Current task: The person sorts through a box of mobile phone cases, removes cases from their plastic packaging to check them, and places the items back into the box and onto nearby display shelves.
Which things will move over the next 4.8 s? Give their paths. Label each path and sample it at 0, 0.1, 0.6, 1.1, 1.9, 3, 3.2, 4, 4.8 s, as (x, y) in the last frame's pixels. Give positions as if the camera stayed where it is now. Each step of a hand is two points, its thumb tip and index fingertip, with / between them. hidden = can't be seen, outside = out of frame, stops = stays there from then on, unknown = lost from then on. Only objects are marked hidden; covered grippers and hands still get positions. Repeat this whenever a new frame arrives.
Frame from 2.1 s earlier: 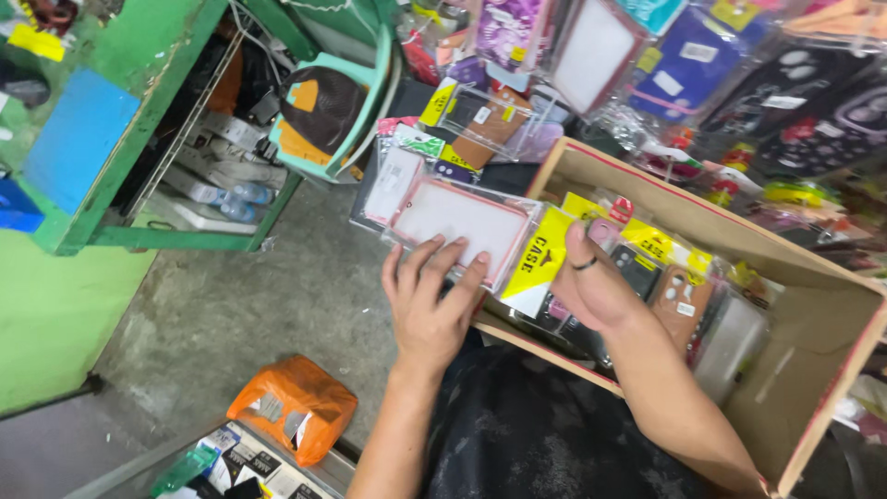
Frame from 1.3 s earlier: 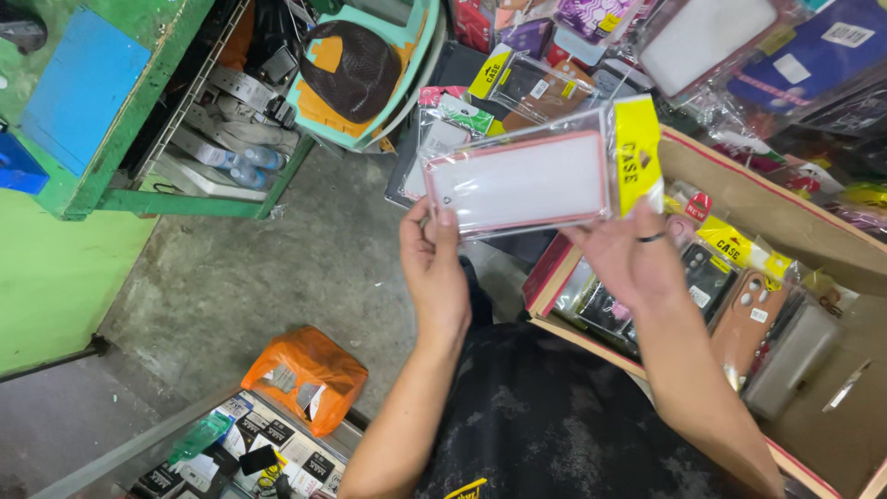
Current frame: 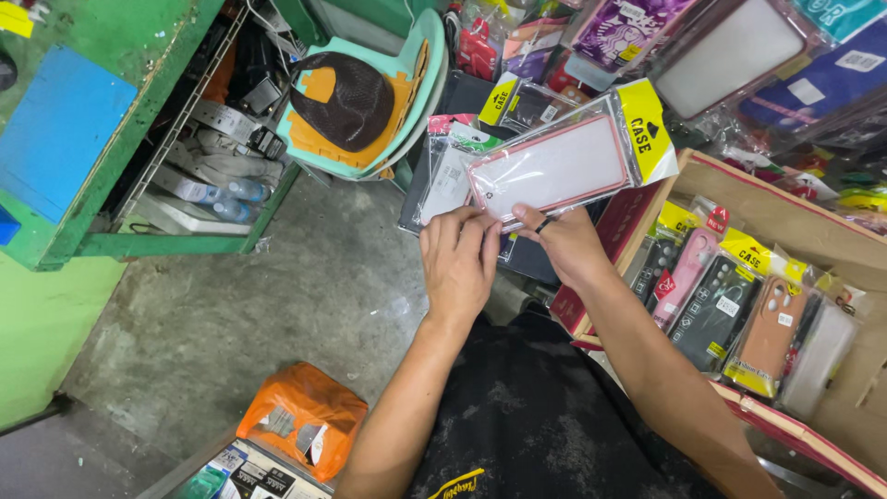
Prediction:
pink phone case: (549, 169) (550, 169) (560, 163) (554, 158) (527, 169) (526, 170) (523, 176) (380, 171) (510, 166)
clear plastic sleeve with yellow header: (571, 159) (572, 159) (581, 154) (575, 149) (543, 159) (544, 158) (540, 164) (584, 130) (548, 126)
white foam insert: (550, 169) (552, 169) (561, 163) (555, 158) (527, 169) (526, 170) (523, 176) (380, 171) (510, 166)
left hand: (498, 229)/(492, 218) (494, 227)/(487, 220) (478, 224)/(472, 221) (473, 225)/(474, 196) (463, 212)/(471, 207) (474, 218)/(474, 215) (476, 221)/(476, 221) (347, 220)/(351, 215) (487, 229)/(452, 178)
right hand: (519, 208)/(518, 189) (521, 207)/(519, 188) (529, 196)/(527, 179) (524, 195)/(524, 179) (517, 202)/(507, 191) (529, 187)/(511, 184) (563, 169)/(531, 170) (622, 148)/(592, 147) (532, 189)/(521, 192)

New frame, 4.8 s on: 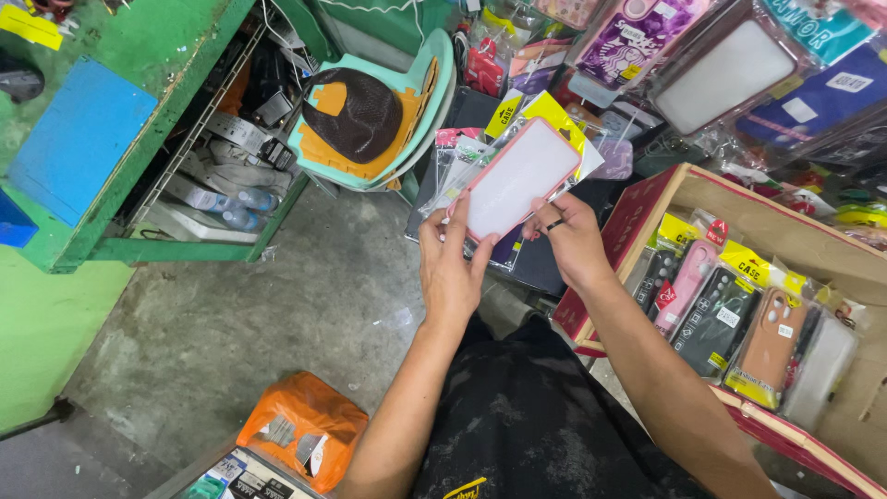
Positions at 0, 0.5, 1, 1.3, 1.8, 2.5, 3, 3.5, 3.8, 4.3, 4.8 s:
pink phone case: (516, 180) (496, 202) (515, 196) (512, 190) (495, 198) (439, 201) (507, 215) (521, 199) (519, 197) (528, 202) (517, 207)
clear plastic sleeve with yellow header: (552, 144) (529, 163) (535, 159) (541, 151) (512, 153) (543, 166) (530, 164) (555, 149) (551, 149) (527, 151) (516, 164)
white foam insert: (516, 180) (495, 200) (478, 198) (404, 197) (408, 192) (362, 193) (457, 201) (452, 199) (428, 189) (499, 208) (491, 211)
left hand: (493, 240)/(461, 191) (490, 236)/(450, 212) (478, 233)/(462, 232) (407, 232)/(417, 202) (446, 223)/(430, 201) (406, 222)/(400, 222) (476, 251)/(471, 238) (463, 252)/(468, 217) (426, 234)/(396, 193) (472, 239)/(458, 203) (523, 257)/(453, 204)
right hand: (536, 203)/(525, 206) (518, 218)/(509, 217) (526, 205)/(518, 207) (534, 200)/(525, 202) (518, 211)/(513, 199) (563, 180)/(544, 184) (549, 185)/(531, 189) (542, 193)/(531, 183) (536, 199)/(524, 197) (536, 202)/(515, 199) (518, 215)/(503, 206)

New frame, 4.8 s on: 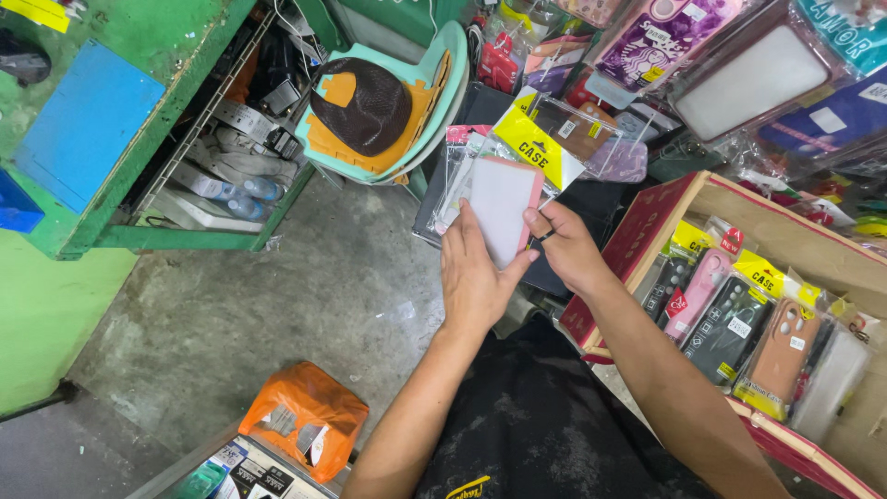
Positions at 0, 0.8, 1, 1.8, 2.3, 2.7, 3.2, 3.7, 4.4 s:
pink phone case: (527, 205) (514, 203) (508, 202) (502, 208) (497, 231) (502, 235) (523, 216) (533, 213) (533, 216)
clear plastic sleeve with yellow header: (527, 161) (522, 171) (522, 168) (512, 177) (504, 197) (512, 198) (528, 198) stops
white foam insert: (500, 209) (504, 215) (500, 214) (497, 216) (490, 228) (495, 223) (524, 211) (534, 208) (534, 209)
left hand: (533, 256)/(462, 202) (519, 264)/(465, 202) (514, 261)/(461, 202) (518, 248)/(466, 203) (510, 262)/(463, 205) (512, 258)/(472, 207) (537, 238)/(495, 196) (542, 237)/(504, 195) (539, 242)/(505, 201)
right hand: (528, 214)/(512, 204) (542, 205)/(523, 191) (542, 203)/(521, 184) (511, 235)/(510, 205) (503, 249)/(500, 226) (520, 228)/(526, 207) (602, 190)/(601, 177) (591, 200)/(587, 187) (584, 203)/(576, 195)

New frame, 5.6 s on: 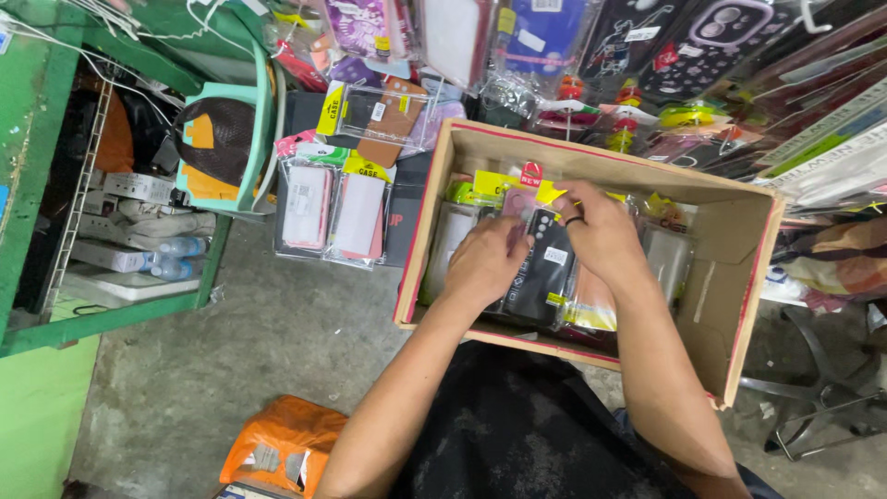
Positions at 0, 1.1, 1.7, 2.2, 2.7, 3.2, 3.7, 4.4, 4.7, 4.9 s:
packaged black phone case: (541, 266) (541, 259) (511, 253) (504, 228) (411, 212) (278, 238) (340, 209) (326, 193) (342, 195) (339, 187)
left hand: (530, 233)/(521, 218) (538, 248)/(517, 195) (492, 235)/(480, 213) (494, 223)/(475, 215) (370, 239)/(368, 226) (269, 301)/(254, 297) (271, 299)/(235, 286) (291, 277)/(247, 266) (289, 278)/(252, 263) (284, 269)/(248, 254)
right hand: (562, 204)/(561, 187) (581, 203)/(583, 183) (526, 225)/(538, 181) (523, 199)/(539, 160) (435, 235)/(423, 222) (317, 276)/(307, 226) (336, 228)/(325, 231) (324, 218)/(314, 221) (315, 246)/(307, 236) (314, 233)/(308, 230)

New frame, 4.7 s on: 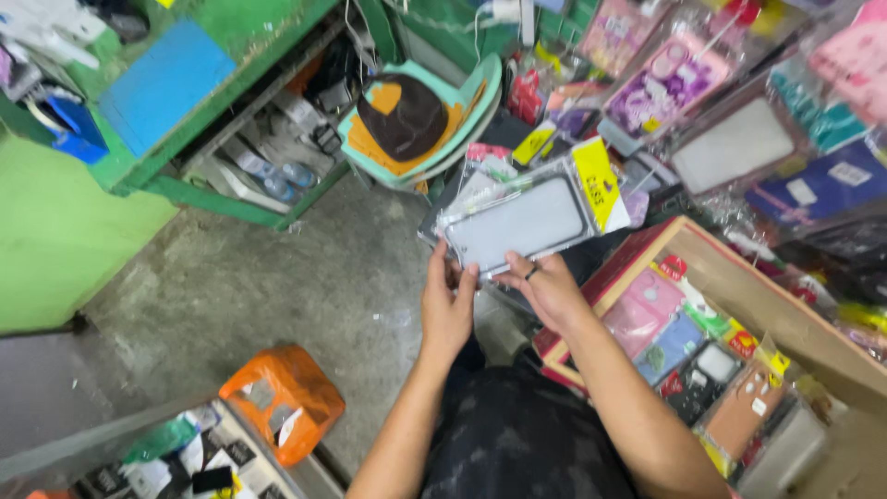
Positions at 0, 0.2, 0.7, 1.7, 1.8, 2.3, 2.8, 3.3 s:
packaged black phone case: (529, 218) (530, 208) (548, 197) (606, 177) (619, 170) (563, 170) (544, 176) (534, 176)
left hand: (475, 269)/(447, 239) (477, 260)/(449, 231) (492, 255)/(485, 229) (423, 207)/(429, 211) (426, 204)/(426, 206) (473, 203)/(473, 189) (463, 202)/(469, 197) (461, 202)/(460, 200)
right hand: (511, 254)/(501, 241) (514, 243)/(504, 236) (530, 229)/(514, 227) (574, 199)/(565, 193) (580, 193)/(569, 187) (536, 203)/(527, 201) (516, 209)/(506, 210) (536, 201)/(511, 209)

